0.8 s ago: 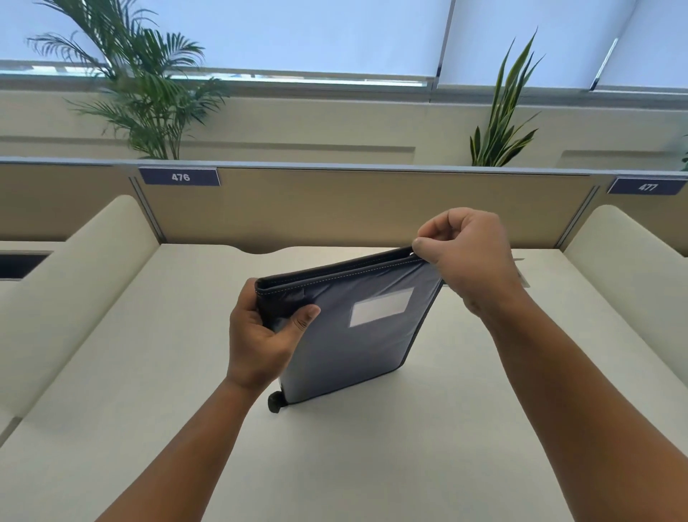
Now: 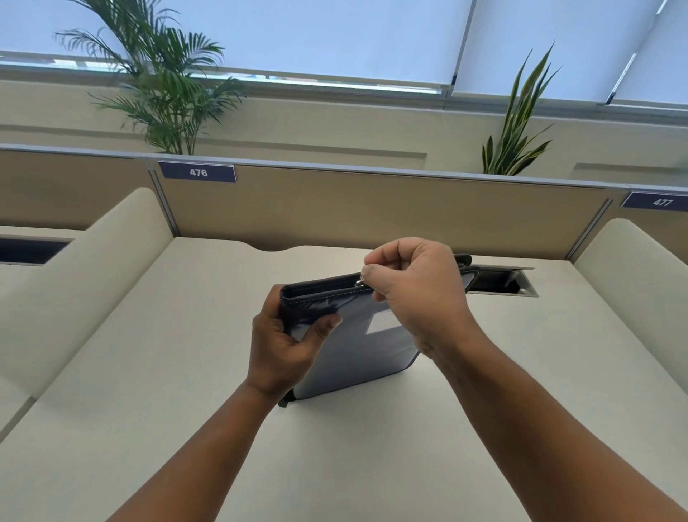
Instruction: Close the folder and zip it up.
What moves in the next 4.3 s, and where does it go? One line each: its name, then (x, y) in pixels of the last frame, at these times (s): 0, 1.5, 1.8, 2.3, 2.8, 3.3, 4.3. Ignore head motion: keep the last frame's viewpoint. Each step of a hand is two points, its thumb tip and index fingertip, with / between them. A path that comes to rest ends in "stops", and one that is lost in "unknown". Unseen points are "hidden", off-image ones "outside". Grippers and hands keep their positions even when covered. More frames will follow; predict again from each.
navy zippered document folder: (357, 332) (366, 324) (365, 315) (355, 307) (364, 315) (368, 354) (366, 381)
left hand: (336, 314)/(315, 288) (336, 299)/(320, 276) (329, 291)/(319, 269) (309, 324)/(309, 323) (307, 296)/(312, 300) (320, 344)/(327, 319) (323, 370)/(312, 349)
right hand: (368, 274)/(364, 270) (391, 270)/(396, 260) (445, 260)/(460, 241) (419, 316)/(420, 297) (425, 303)/(427, 293) (413, 353)/(412, 337) (410, 382)/(413, 379)

